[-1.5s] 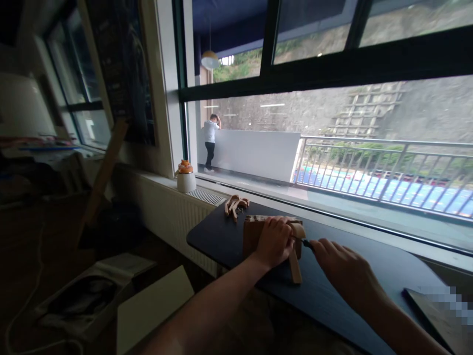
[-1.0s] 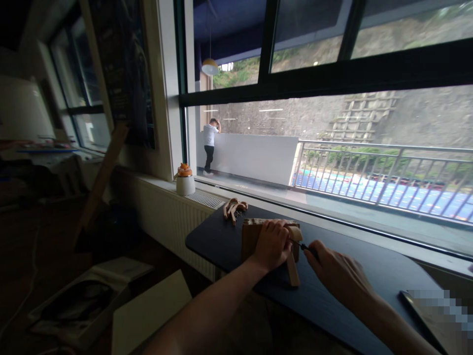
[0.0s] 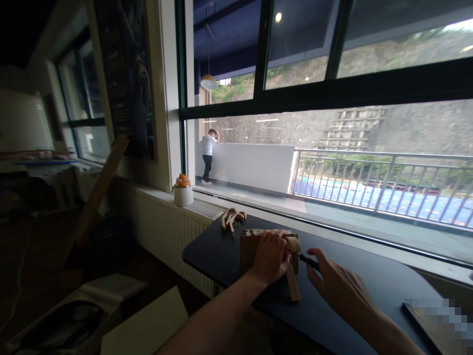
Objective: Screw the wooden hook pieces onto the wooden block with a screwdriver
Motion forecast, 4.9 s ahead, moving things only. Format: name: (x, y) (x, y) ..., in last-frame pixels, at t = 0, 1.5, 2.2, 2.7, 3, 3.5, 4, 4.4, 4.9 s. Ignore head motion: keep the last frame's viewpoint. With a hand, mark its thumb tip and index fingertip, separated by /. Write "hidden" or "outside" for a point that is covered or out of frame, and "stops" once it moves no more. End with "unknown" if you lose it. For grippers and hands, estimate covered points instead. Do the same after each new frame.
right hand: (311, 263)/(308, 258) (309, 262)/(309, 267) (309, 263)/(308, 268) (322, 274)/(303, 267) (324, 275)/(304, 266) (315, 270)/(308, 267) (311, 269)/(305, 267) (315, 276)/(303, 267) (314, 262)/(308, 257)

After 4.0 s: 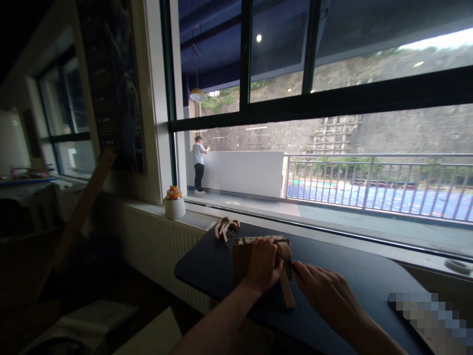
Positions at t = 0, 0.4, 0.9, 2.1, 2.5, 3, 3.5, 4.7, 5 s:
left hand: (278, 258)/(282, 252) (278, 258)/(281, 253) (279, 259)/(282, 252) (279, 259)/(282, 253) (280, 260)/(282, 254) (279, 259)/(281, 253) (280, 260)/(282, 253) (276, 260)/(282, 250) (270, 252)/(272, 236)
right hand: (300, 273)/(295, 272) (305, 280)/(293, 272) (303, 265)/(298, 261) (298, 265)/(295, 265) (312, 273)/(296, 266) (303, 272)/(299, 276) (300, 270)/(303, 280) (302, 272)/(301, 275) (301, 270)/(299, 275)

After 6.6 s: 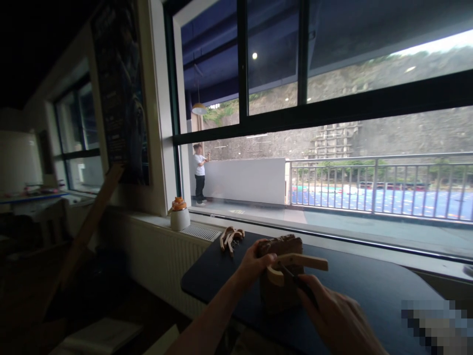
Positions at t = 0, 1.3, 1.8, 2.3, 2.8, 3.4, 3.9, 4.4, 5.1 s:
right hand: (302, 288)/(298, 284) (321, 293)/(300, 282) (304, 290)/(301, 294) (307, 293)/(296, 287) (309, 292)/(298, 278) (304, 285)/(301, 282) (304, 289)/(296, 280) (307, 291)/(299, 281) (306, 293)/(299, 279)

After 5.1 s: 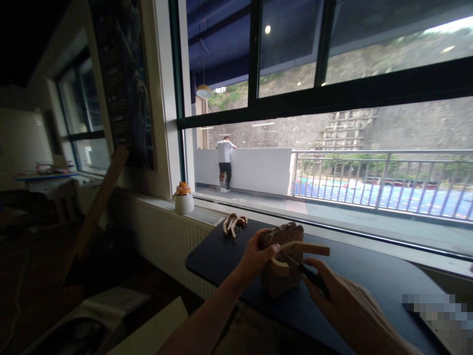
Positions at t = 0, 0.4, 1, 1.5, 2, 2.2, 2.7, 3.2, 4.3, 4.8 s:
right hand: (311, 280)/(303, 266) (308, 280)/(301, 272) (312, 276)/(301, 265) (303, 268)/(302, 263) (308, 272)/(301, 265) (309, 277)/(305, 270) (310, 277)/(301, 266) (307, 271)/(305, 272) stops

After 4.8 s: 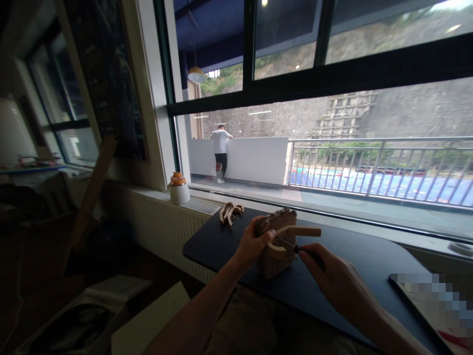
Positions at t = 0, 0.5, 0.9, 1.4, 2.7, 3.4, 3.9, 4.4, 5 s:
bark-edged wooden block with attached hook: (276, 245) (277, 244) (278, 244) (277, 244) (277, 244) (277, 244) (276, 244) (288, 235) (290, 244)
black-handled screwdriver: (300, 249) (298, 251) (301, 253) (298, 250) (302, 249) (300, 250) (287, 250) (287, 258) (283, 265)
left hand: (273, 231)/(269, 220) (273, 231)/(269, 220) (274, 232)/(270, 221) (273, 231)/(269, 220) (274, 230)/(269, 221) (274, 231)/(270, 222) (272, 223)/(266, 219) (262, 236)/(263, 233) (269, 246)/(265, 239)
right hand: (303, 254)/(302, 253) (313, 265)/(298, 254) (303, 258)/(302, 256) (314, 262)/(298, 253) (301, 252)/(298, 249) (302, 254)/(300, 249) (296, 258)/(285, 248) (294, 267)/(286, 260) (276, 268)/(276, 266)

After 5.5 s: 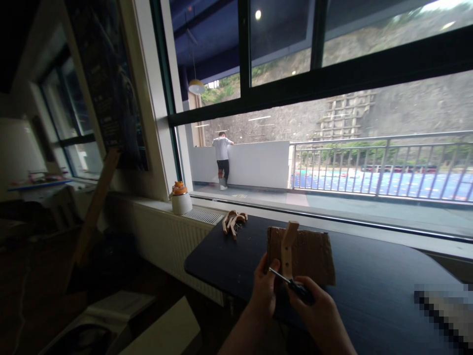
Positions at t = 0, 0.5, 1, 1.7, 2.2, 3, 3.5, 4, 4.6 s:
bark-edged wooden block with attached hook: (300, 256) (302, 258) (304, 260) (304, 260) (304, 260) (277, 269) stops
black-handled screwdriver: (293, 284) (293, 288) (322, 288) (314, 288) (311, 287) (318, 279) (316, 261) (316, 266) (317, 261)
left hand: (278, 259)/(276, 252) (279, 261)/(276, 252) (291, 277)/(283, 259) (292, 279)/(283, 260) (292, 277)/(283, 257) (305, 242)/(301, 247) (292, 246)/(296, 233) (297, 262)/(295, 244) (294, 265)/(290, 239)
right hand: (289, 289)/(288, 285) (293, 293)/(292, 286) (340, 308)/(322, 288) (323, 301)/(310, 286) (322, 297)/(309, 282) (323, 285)/(316, 278) (319, 264)/(314, 262) (320, 272)/(314, 266) (316, 262)/(319, 269)

